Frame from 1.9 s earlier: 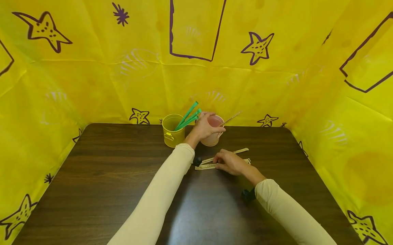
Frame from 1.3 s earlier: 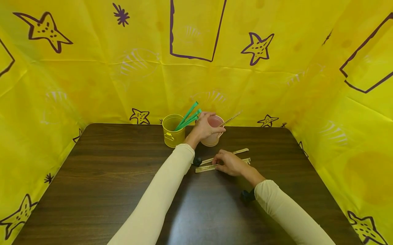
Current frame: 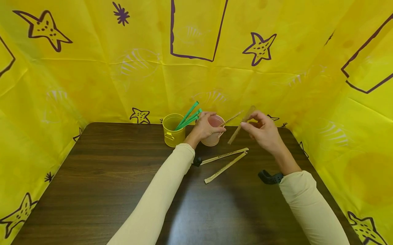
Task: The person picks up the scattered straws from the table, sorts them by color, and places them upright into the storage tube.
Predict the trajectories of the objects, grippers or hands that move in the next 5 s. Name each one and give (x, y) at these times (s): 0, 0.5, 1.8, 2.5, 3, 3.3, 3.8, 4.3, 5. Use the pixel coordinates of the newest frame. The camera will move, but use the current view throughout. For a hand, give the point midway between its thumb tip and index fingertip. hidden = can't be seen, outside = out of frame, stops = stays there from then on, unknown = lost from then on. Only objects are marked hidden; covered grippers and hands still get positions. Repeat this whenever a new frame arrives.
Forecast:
tan paper-wrapped straw: (241, 125) (245, 105) (228, 119) (230, 118) (230, 118) (230, 118) (230, 118) (230, 118) hidden
tan paper-wrapped straw: (226, 167) (226, 167) (226, 167) (226, 167) (226, 168) (227, 171) (227, 170) (238, 146) (243, 109)
right hand: (241, 123) (243, 101) (234, 109) (223, 159) (217, 172) (216, 176) (217, 174) (231, 141) (246, 105)

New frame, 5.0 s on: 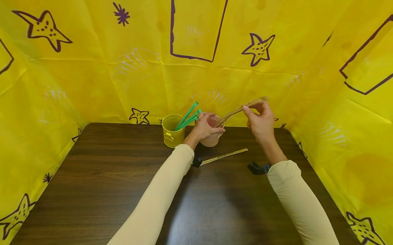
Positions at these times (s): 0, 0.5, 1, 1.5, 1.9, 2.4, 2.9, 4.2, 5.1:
tan paper-wrapped straw: (242, 109) (224, 115) (226, 119) (229, 118) hidden hidden hidden hidden hidden
tan paper-wrapped straw: (224, 156) (224, 156) (224, 156) (224, 156) (224, 156) (225, 156) (224, 157) (236, 144) (246, 104)
right hand: (245, 105) (220, 110) (219, 108) (245, 112) (228, 142) (213, 155) (213, 162) (230, 139) (250, 97)

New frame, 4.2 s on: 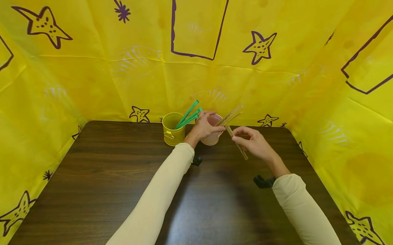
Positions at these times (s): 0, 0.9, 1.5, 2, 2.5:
tan paper-wrapped straw: (237, 143) (247, 103) (230, 108) (224, 112) (226, 119)
right hand: (231, 138) (251, 96) (231, 103) (225, 109) (228, 109)

